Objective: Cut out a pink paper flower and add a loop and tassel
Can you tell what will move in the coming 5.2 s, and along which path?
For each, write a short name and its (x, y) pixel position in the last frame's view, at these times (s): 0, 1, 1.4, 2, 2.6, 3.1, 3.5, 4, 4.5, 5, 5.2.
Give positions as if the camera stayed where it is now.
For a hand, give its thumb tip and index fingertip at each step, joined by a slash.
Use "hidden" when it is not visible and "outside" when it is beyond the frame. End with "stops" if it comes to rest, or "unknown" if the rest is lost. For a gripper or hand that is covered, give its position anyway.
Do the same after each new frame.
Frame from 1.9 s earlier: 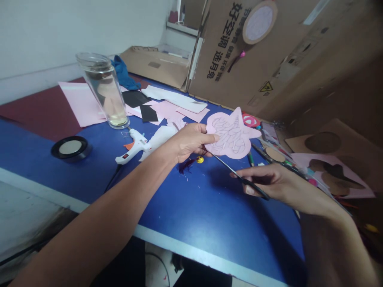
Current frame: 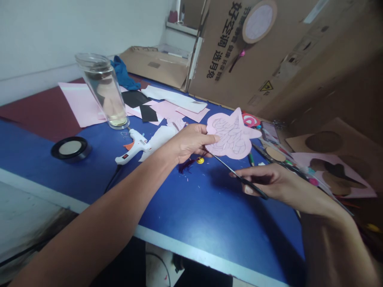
pink paper flower with loop and tassel: (230, 135) (223, 126) (212, 113) (215, 107) (221, 110) (223, 114) (219, 113) (233, 120) (242, 117) stops
black-handled scissors: (241, 178) (239, 180) (224, 172) (220, 164) (226, 165) stops
left hand: (229, 138)/(220, 141) (218, 130)/(216, 131) (206, 117)/(209, 114) (211, 115)/(209, 104) (219, 119)/(216, 115) (222, 122)/(219, 114) (219, 120)/(215, 112) (229, 128)/(228, 122) (230, 137)/(225, 139) (233, 136)/(226, 140) (234, 136)/(227, 140)
right hand: (239, 191)/(228, 177) (239, 192)/(227, 180) (230, 180)/(219, 172) (221, 160)/(218, 159) (210, 137)/(212, 144) (212, 137)/(213, 144) (218, 142)/(219, 145) (230, 134)/(226, 137) (238, 132)/(234, 135) stops

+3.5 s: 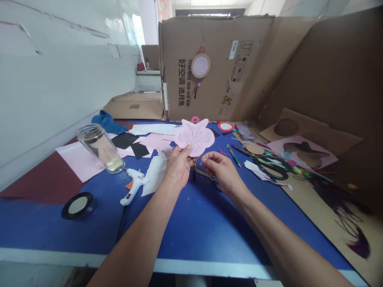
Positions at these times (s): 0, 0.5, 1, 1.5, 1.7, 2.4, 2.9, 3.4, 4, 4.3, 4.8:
pink paper flower with loop and tassel: (194, 138) (206, 140) (211, 136) (211, 137) (210, 137) (208, 139) (198, 140) (198, 140) (198, 138) (200, 138) (194, 138)
left hand: (196, 144)/(192, 137) (205, 148)/(203, 143) (209, 154)/(207, 155) (210, 153)/(207, 156) (210, 153)/(208, 155) (209, 151)/(205, 154) (197, 147)/(192, 150) (199, 149)/(192, 154) (200, 149)/(195, 150) (199, 153)/(196, 154) (198, 148)/(191, 148)
right hand: (201, 160)/(204, 162) (207, 151)/(207, 153) (212, 149)/(212, 150) (212, 149)/(213, 151) (212, 149)/(213, 151) (212, 147)/(211, 150) (201, 160)/(208, 159) (196, 164)/(206, 163) (206, 158)/(201, 156) (202, 166)/(201, 158) (199, 167)/(206, 161)

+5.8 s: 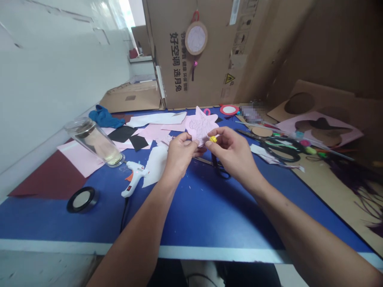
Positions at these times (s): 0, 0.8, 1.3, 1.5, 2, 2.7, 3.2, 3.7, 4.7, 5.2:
pink paper flower with loop and tassel: (201, 126) (205, 139) (203, 160) (211, 160) (213, 149) (215, 147) (206, 149) (202, 153) (196, 153) (196, 153)
black-handled scissors: (212, 163) (212, 163) (212, 163) (212, 163) (212, 163) (212, 163) (212, 163) (212, 163) (236, 185) (244, 187)
left hand: (203, 140)/(199, 141) (198, 144)/(203, 143) (199, 150)/(208, 150) (204, 149)/(211, 148) (199, 149)/(203, 136) (209, 147)/(209, 145) (205, 134)/(201, 137) (203, 141)/(197, 145) (195, 144)/(191, 145) (196, 143)/(190, 145)
right hand: (207, 143)/(208, 139) (204, 146)/(206, 145) (204, 154)/(201, 143) (206, 153)/(208, 152) (213, 139)/(216, 141) (211, 136)/(214, 138) (205, 140)/(209, 140) (205, 140)/(208, 139) (252, 198)/(242, 184) (258, 198)/(250, 192)

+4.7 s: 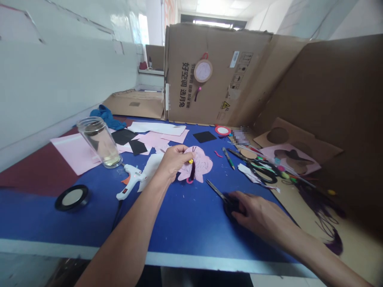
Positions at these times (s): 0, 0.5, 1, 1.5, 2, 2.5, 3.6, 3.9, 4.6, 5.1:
pink paper flower with loop and tassel: (195, 164) (195, 164) (206, 173) (203, 171) (203, 184) (202, 185) stops
black-handled scissors: (225, 199) (232, 201) (222, 188) (217, 185) (230, 178) (228, 179) stops
left hand: (195, 156)/(191, 157) (196, 156)/(191, 157) (206, 160)/(200, 160) (204, 159)/(195, 160) (206, 172)/(199, 171) (204, 174)/(198, 172) stops
right hand: (238, 212)/(231, 199) (244, 213)/(237, 207) (212, 180)/(214, 181) (212, 182)/(210, 184) (229, 185)/(220, 180) (228, 188)/(218, 183) stops

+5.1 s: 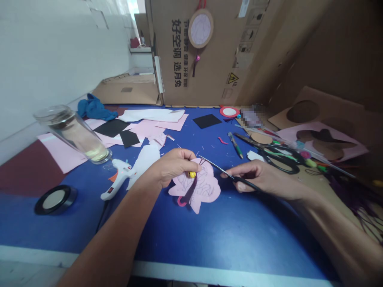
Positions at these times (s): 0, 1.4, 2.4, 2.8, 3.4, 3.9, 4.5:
pink paper flower with loop and tassel: (196, 185) (193, 187) (193, 187) (194, 185) (202, 166) (201, 151) (214, 141)
black-handled scissors: (232, 176) (231, 177) (231, 176) (231, 173) (228, 177) (213, 181) (213, 181)
left hand: (201, 170)/(192, 168) (199, 174)/(194, 171) (201, 174)/(194, 171) (201, 171)/(193, 168) (204, 152)/(193, 155) (195, 139)/(186, 145) (199, 148)/(197, 140)
right hand: (233, 189)/(218, 179) (232, 192)/(219, 182) (231, 188)/(219, 179) (227, 185)/(218, 176) (224, 182)/(219, 178) (219, 152)/(215, 162) (220, 131)/(224, 132)

